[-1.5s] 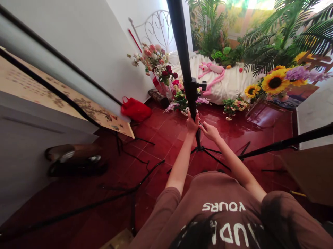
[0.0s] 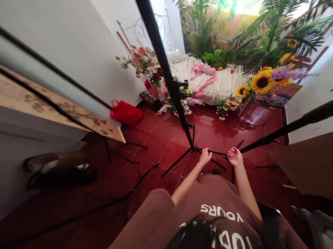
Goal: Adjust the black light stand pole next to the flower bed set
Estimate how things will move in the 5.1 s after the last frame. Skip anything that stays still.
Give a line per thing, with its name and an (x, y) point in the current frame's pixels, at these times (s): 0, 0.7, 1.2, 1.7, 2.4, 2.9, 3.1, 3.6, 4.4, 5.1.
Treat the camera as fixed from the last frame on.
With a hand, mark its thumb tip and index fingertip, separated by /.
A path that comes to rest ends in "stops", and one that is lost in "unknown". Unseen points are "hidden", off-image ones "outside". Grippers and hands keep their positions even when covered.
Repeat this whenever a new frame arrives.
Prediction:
black light stand with lamp head: (291, 127) (301, 116) (305, 113) (306, 112) (304, 112) (314, 112) (312, 114) (303, 118) (297, 120) (295, 120)
left hand: (211, 153)/(209, 149) (273, 141)/(271, 136) (273, 140)/(270, 137) (272, 140)/(270, 137) (271, 139)/(269, 137) (273, 140)/(269, 137) (273, 141)/(270, 136) (270, 142)/(270, 137) (275, 143)/(268, 138) (271, 144)/(266, 137)
right hand: (233, 148)/(235, 150) (279, 139)/(276, 143) (278, 140)/(277, 141) (276, 141)/(277, 142) (276, 147)/(288, 141) (309, 102)/(306, 102) (305, 106)/(301, 108) (276, 128)/(278, 129) (283, 143)/(277, 139) (277, 138)/(278, 136)

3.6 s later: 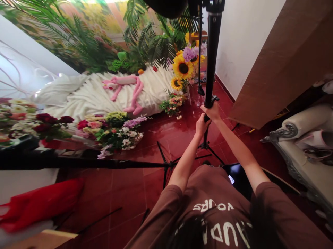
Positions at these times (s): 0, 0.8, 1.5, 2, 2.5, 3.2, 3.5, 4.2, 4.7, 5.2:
black light stand: (62, 163) (62, 163) (62, 163) (62, 163) (62, 163) (62, 163) (62, 163) (62, 163) (40, 156) (42, 159)
black light stand with lamp head: (209, 90) (208, 93) (208, 93) (208, 93) (209, 93) (209, 94) (209, 93) (208, 103) stops
left hand: (210, 119)/(207, 115) (212, 118)/(207, 116) (211, 121)/(206, 117) (211, 121)/(206, 117) (211, 121)/(206, 117) (211, 121)/(206, 116) (212, 121)/(206, 116) (185, 148)/(184, 150) (122, 165)/(116, 159) (70, 172)/(105, 162)
right hand: (202, 107)/(204, 108) (215, 115)/(212, 114) (212, 112)/(212, 110) (213, 111)/(213, 108) (212, 110)/(212, 105) (210, 108)/(213, 110) (209, 109)/(213, 112) (216, 114)/(213, 117) (180, 147)/(181, 148) (119, 160)/(131, 165)

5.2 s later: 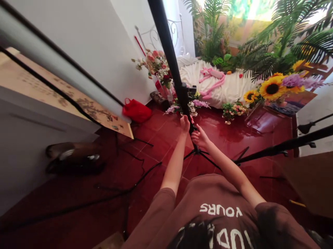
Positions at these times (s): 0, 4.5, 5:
black light stand: (184, 100) (185, 107) (183, 111)
right hand: (196, 125)/(199, 134) (190, 129)/(197, 132) (224, 140)/(227, 146)

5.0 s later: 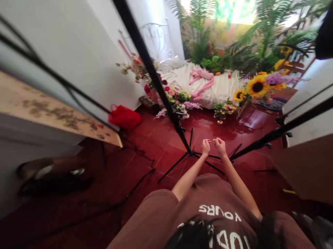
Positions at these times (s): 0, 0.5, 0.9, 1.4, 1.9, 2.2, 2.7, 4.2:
black light stand with lamp head: (278, 132) (290, 122) (294, 119) (290, 120) (289, 123) (290, 121) (301, 118) (292, 119)
left hand: (206, 140)/(209, 140) (264, 140)/(266, 142) (268, 148)/(264, 141) (267, 147)/(264, 140) (267, 147)/(264, 141) (262, 147)/(262, 141) (265, 144)/(264, 139) (266, 144)/(265, 141)
right hand: (214, 138)/(217, 144) (271, 147)/(267, 148) (274, 148)/(269, 145) (269, 147)/(267, 143) (270, 154)/(272, 148) (264, 133)/(265, 136) (283, 115)/(281, 122) (270, 139)/(273, 142)

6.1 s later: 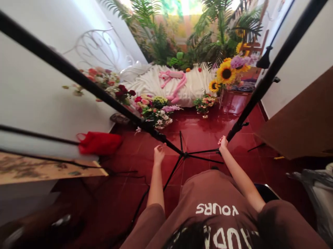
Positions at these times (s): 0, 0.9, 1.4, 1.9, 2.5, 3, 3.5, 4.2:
black light stand: (130, 116) (140, 117) (139, 116) (137, 114) (130, 114) (125, 108) (126, 110) (128, 110)
left hand: (166, 143)/(163, 145) (153, 134)/(152, 131) (153, 135)/(152, 131) (152, 133)/(151, 131) (138, 121)/(141, 122) (128, 116)/(133, 117) (138, 124)/(143, 125) (158, 144)/(156, 139)
right hand: (223, 134)/(223, 138) (159, 132)/(167, 138) (162, 138)/(167, 135) (154, 132)/(155, 128) (157, 138)/(160, 134) (157, 131)/(156, 133) (160, 137)/(161, 136) (164, 137)/(161, 134)

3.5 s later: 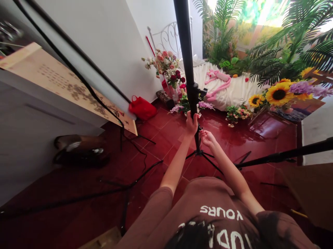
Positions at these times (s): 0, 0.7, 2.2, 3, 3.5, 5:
black light stand: (193, 98) (193, 99) (203, 109) stops
black light stand with lamp head: (294, 152) (294, 152) outside outside outside (323, 140)
left hand: (195, 114)/(196, 115) (195, 135)/(195, 130) (293, 155)/(289, 156) (293, 155)/(290, 155) (294, 155)/(290, 155) (290, 159)/(289, 154)
right hand: (201, 131)/(202, 131) (204, 132)/(202, 128) (297, 160)/(289, 164) (295, 163)/(291, 159) (310, 161)/(305, 161) (288, 153)/(300, 146)

